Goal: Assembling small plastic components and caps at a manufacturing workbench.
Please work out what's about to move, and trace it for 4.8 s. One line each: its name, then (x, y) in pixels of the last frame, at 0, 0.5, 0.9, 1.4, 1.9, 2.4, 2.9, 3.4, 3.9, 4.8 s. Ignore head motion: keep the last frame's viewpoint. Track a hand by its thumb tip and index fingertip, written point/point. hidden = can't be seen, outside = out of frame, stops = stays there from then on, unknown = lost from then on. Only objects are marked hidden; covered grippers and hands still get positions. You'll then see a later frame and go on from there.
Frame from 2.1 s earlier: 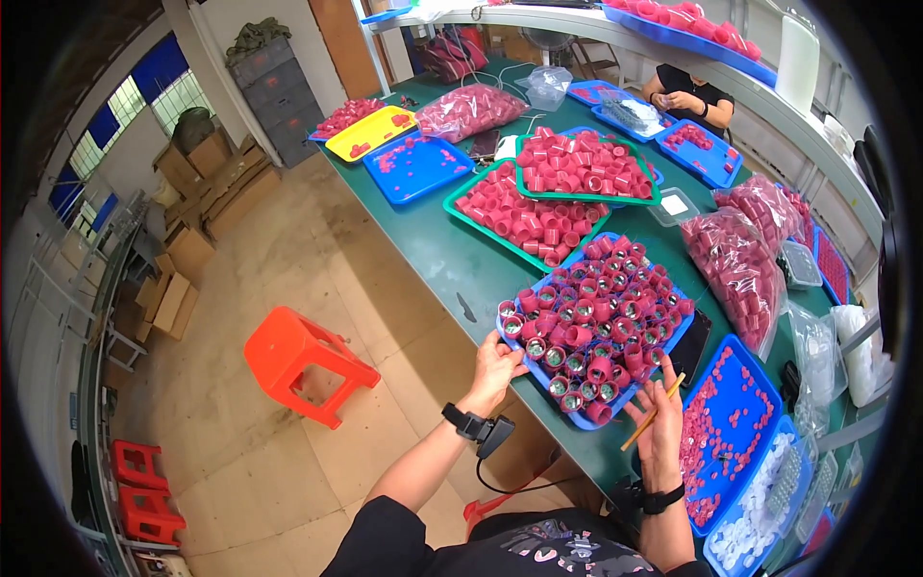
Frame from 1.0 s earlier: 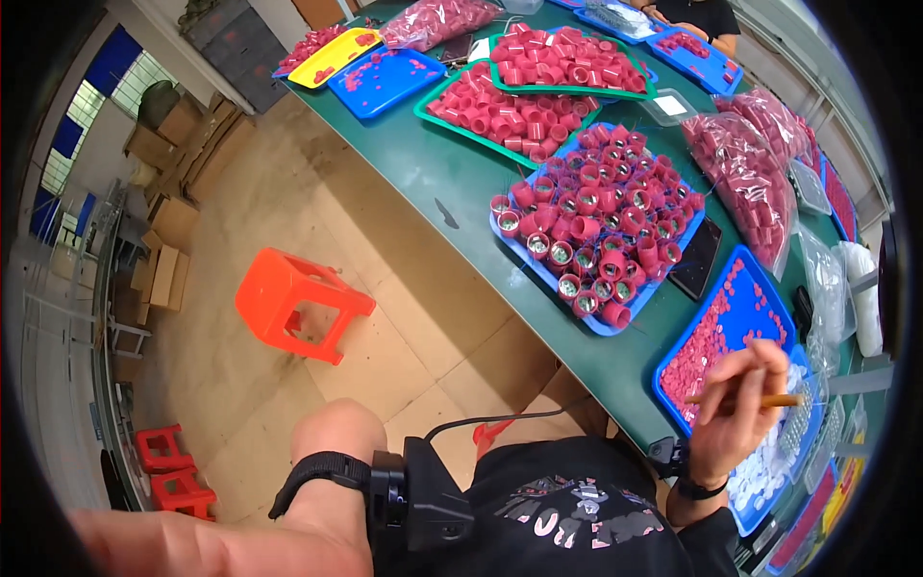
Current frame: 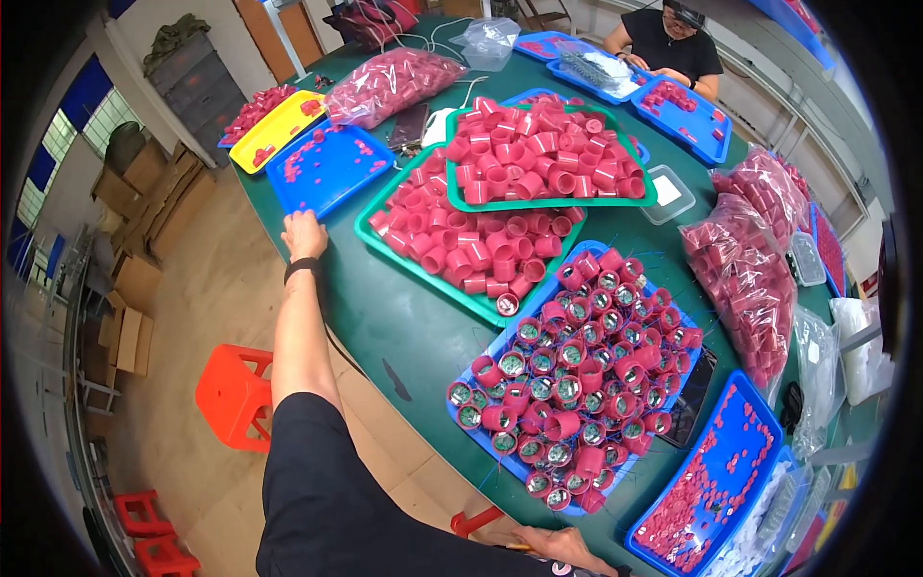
yellow stick tool: (516, 547) (524, 540) (525, 538) (563, 558) (496, 265) (343, 265) (360, 291) (319, 166) (362, 297) (578, 529)
nearly empty blue tray: (330, 169) (327, 189) (326, 209) (328, 207) (363, 383) (339, 451) (289, 436) (272, 451) (267, 393) (392, 477)
pink plastic cap: hidden hidden (309, 180) (312, 159) (336, 232) (343, 291) (339, 330) (261, 143) hidden hidden
left hand: (323, 230)/(312, 212) (319, 237)/(310, 236) (318, 256)/(308, 261) (308, 279)/(298, 281) (331, 478)/(319, 472) (344, 543)/(337, 536) (327, 536)/(313, 529) (318, 540)/(304, 539) (292, 477)/(284, 473) (353, 562)/(352, 562)
right hand: (525, 549)/(514, 528) (533, 541)/(519, 527) (532, 537)/(519, 526) (553, 559)/(543, 548) (469, 314)/(480, 278) (344, 294)/(365, 266) (336, 319)/(354, 333) (275, 154)/(278, 170) (323, 302)/(323, 308) (546, 525)/(531, 485)

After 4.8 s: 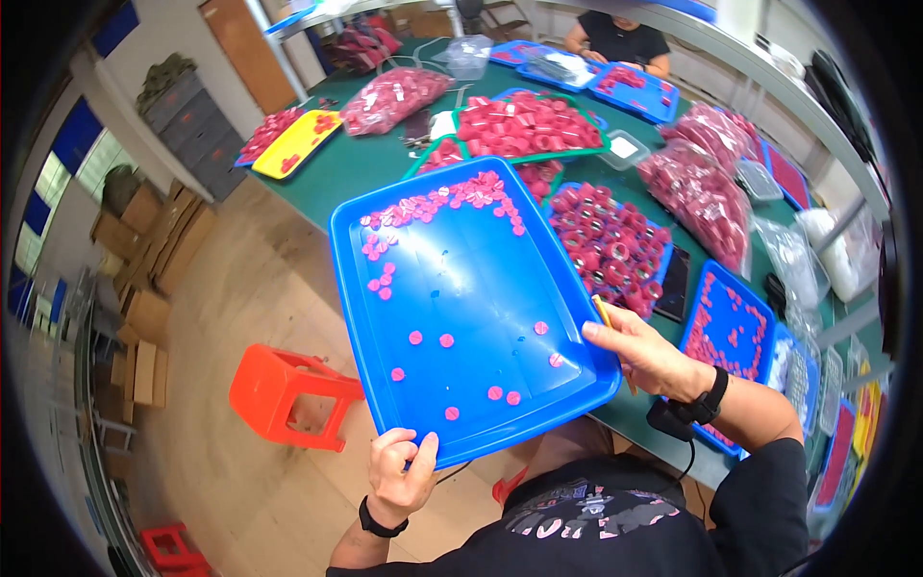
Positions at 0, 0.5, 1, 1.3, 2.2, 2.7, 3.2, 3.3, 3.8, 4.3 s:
yellow stick tool: (611, 335) (700, 387) (717, 438) (711, 447) (706, 461) (757, 448) (760, 446) (759, 445) stops
nearly empty blue tray: (470, 307) (627, 323) (700, 370) (724, 373) (776, 373) (773, 331) (770, 330) (768, 328) (769, 326) (775, 318)
pink cap with wired insert: (564, 375) (564, 375) (564, 375) (564, 375) (564, 375) (564, 375) (564, 375) (563, 376) (602, 268) hidden
left hand: (430, 455)/(433, 438) (514, 430)/(523, 423) (648, 471)/(637, 399) (720, 423)/(699, 351) (823, 432)/(861, 369) (523, 391)/(495, 361) (559, 380)/(548, 353) (558, 382)/(554, 358) (590, 269)/(587, 241) (619, 285)/(618, 255)
right hand: (586, 319)/(567, 317) (688, 384)/(672, 373) (705, 432)/(693, 424) (709, 429)/(697, 431) (718, 430)/(706, 431) (773, 426)/(765, 420) (779, 425)/(772, 422) (778, 425)/(771, 420) (778, 422)/(770, 416) (780, 416)/(772, 413)

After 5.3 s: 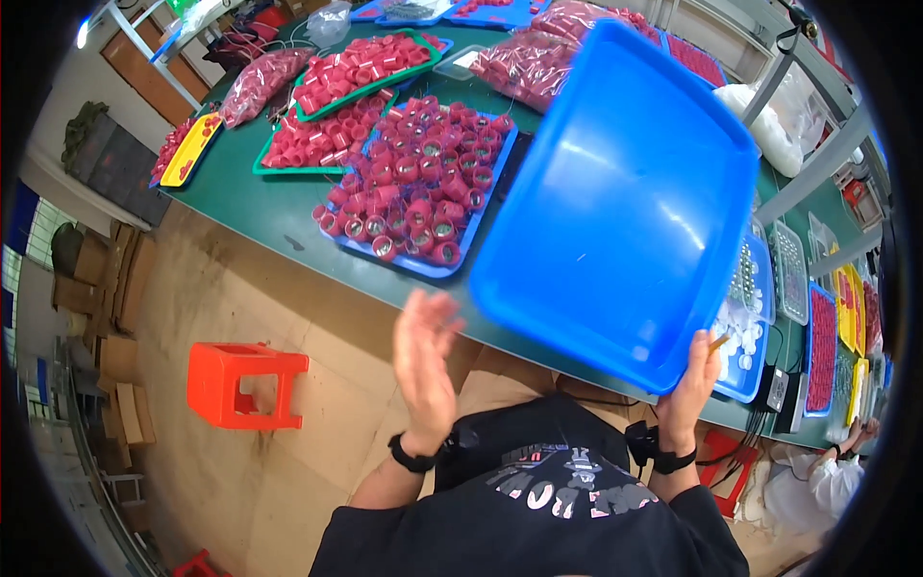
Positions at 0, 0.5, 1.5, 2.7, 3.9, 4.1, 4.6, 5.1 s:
blue tray of wired pink caps: (418, 183) (416, 186) (407, 208) hidden (356, 233) (346, 244) (322, 250) (323, 249)
yellow stick tool: (712, 346) (714, 372) hidden (645, 280) (675, 305) (667, 299) (646, 264) (638, 224)
nearly empty blue tray: (617, 209) (679, 230) (620, 208) (613, 160) (556, 220) (550, 212) (531, 199) (539, 208)
left hand: (424, 340)/(415, 294) (396, 260)/(396, 248) (347, 311)/(359, 294) (574, 228)/(582, 213) (282, 315)/(288, 304) (271, 318)/(277, 304) (244, 310)/(251, 297) (240, 309)/(257, 301)
right hand: (700, 335)/(688, 334) (734, 345)/(722, 340) (669, 347)/(680, 323) (640, 287)/(627, 302) (658, 297)/(646, 289) (652, 287)/(642, 286) (630, 254)/(620, 257) (618, 218)/(619, 236)

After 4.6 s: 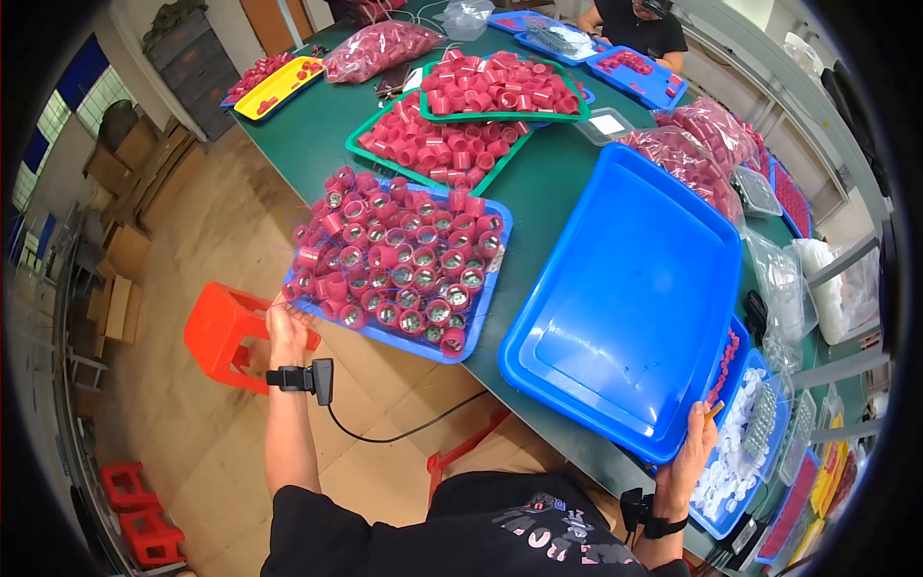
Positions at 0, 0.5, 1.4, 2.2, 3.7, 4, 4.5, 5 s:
blue tray of wired pink caps: (397, 264) (399, 264) (396, 260) (391, 260) (401, 236) (409, 226) (403, 227) (400, 226)
yellow stick tool: (710, 415) (715, 373) (551, 178) (526, 185) (500, 158) (511, 156) (535, 186) (519, 215)
stacked green trays of pink caps: (461, 121) (461, 121) (461, 121) (465, 128) (451, 107) (463, 102) stops
left hand: (286, 290)/(297, 279) (282, 288)/(302, 284) (323, 330)/(337, 314) (345, 338)/(352, 309) (328, 295)/(330, 277) (324, 281)/(333, 262) (353, 303)/(346, 297) (356, 295)/(352, 282)
right hand: (701, 402)/(691, 400) (701, 360)/(695, 376) (524, 165)/(527, 173) (508, 171)/(506, 178) (486, 147)/(486, 150) (487, 146)/(483, 148) (509, 180)/(509, 187) (498, 194)/(495, 195)

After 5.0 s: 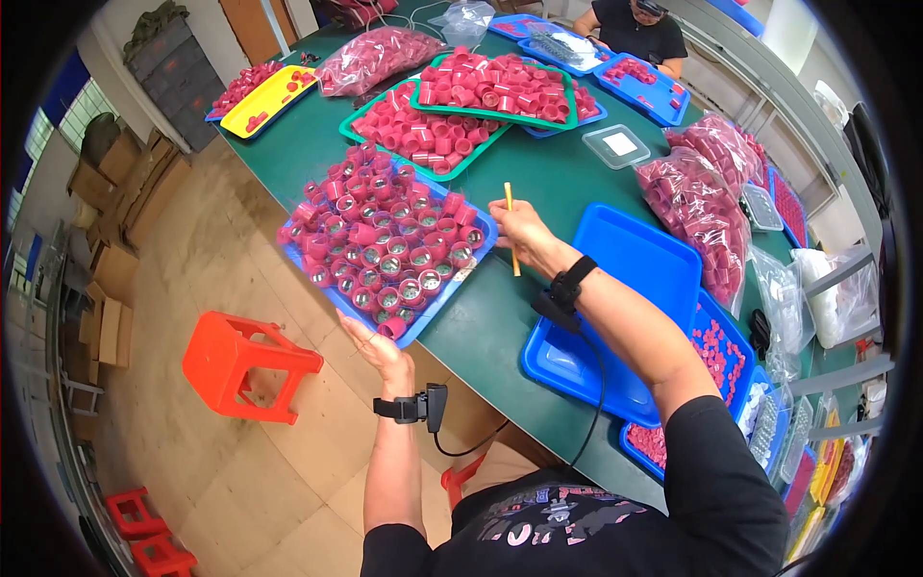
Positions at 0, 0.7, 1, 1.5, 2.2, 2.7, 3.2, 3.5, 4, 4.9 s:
yellow stick tool: (512, 229) (399, 183) (319, 173) (555, 471) (670, 491) (631, 485) (694, 474) (707, 496) (722, 495) (754, 458)
nearly empty blue tray: (613, 314) (613, 314) (613, 314) (599, 303) (531, 277) (484, 280) (544, 306) stops
clear bag of pink caps: (698, 216) (698, 216) (698, 216) (698, 216) (698, 216) (698, 216) (698, 216) (698, 216) (704, 213) (769, 312)
left hand: (344, 318)/(339, 302) (339, 350)/(325, 337) (404, 374)/(362, 350) (513, 312)/(489, 274) (442, 263)/(443, 243) (396, 278)/(399, 256) (606, 364)/(619, 319) (692, 309)/(676, 267) (703, 278)/(710, 270) (747, 358)/(756, 356)
right hand: (490, 208)/(487, 208) (404, 213)/(389, 186) (311, 226)/(306, 199) (519, 491)/(487, 479) (657, 495)/(657, 477) (632, 490)/(642, 473) (686, 474)/(694, 456) (698, 493)/(702, 477) (714, 492)/(717, 477) (757, 438)/(752, 423)

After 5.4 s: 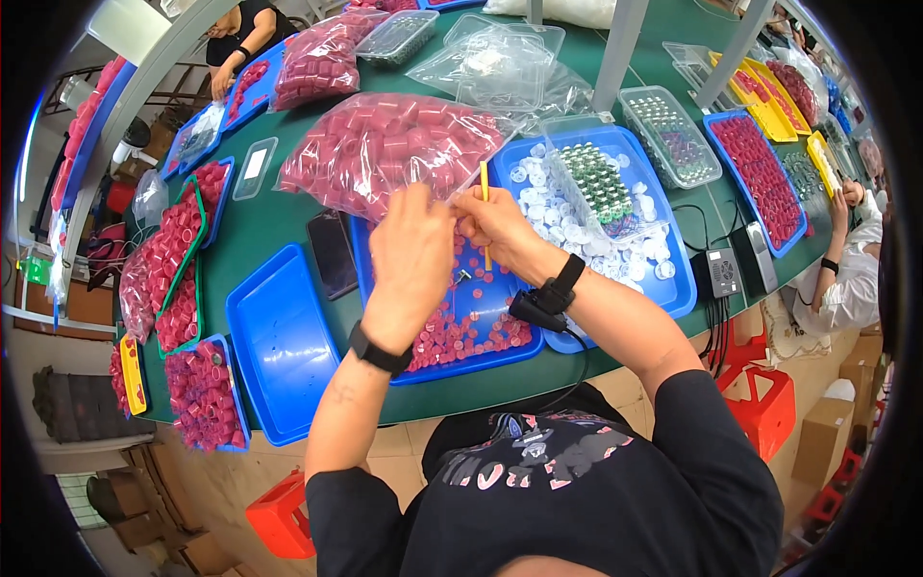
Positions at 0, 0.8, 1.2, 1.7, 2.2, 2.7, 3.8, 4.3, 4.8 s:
yellow stick tool: (486, 213) (469, 207) (449, 177) (424, 178) (438, 242) (381, 234) (462, 261) (484, 181) (442, 185)
clear bag of pink caps: (392, 150) (398, 152) (390, 148) (379, 143) (373, 141) (370, 136) (376, 157) (380, 160) (386, 153)
left hand: (450, 225)/(440, 220) (426, 190)/(422, 197) (407, 167)/(401, 175) (373, 155)/(371, 156) (367, 142)/(365, 141) (355, 130)/(349, 131) (392, 169)/(389, 167) (409, 191)/(411, 190) (407, 180)/(399, 182)
right hand: (454, 194)/(455, 208) (446, 197)/(439, 206) (425, 184)/(424, 198) (427, 196)/(422, 193) (427, 252)/(410, 246) (393, 241)/(378, 229) (478, 258)/(455, 247) (455, 194)/(459, 207) (417, 191)/(418, 212)

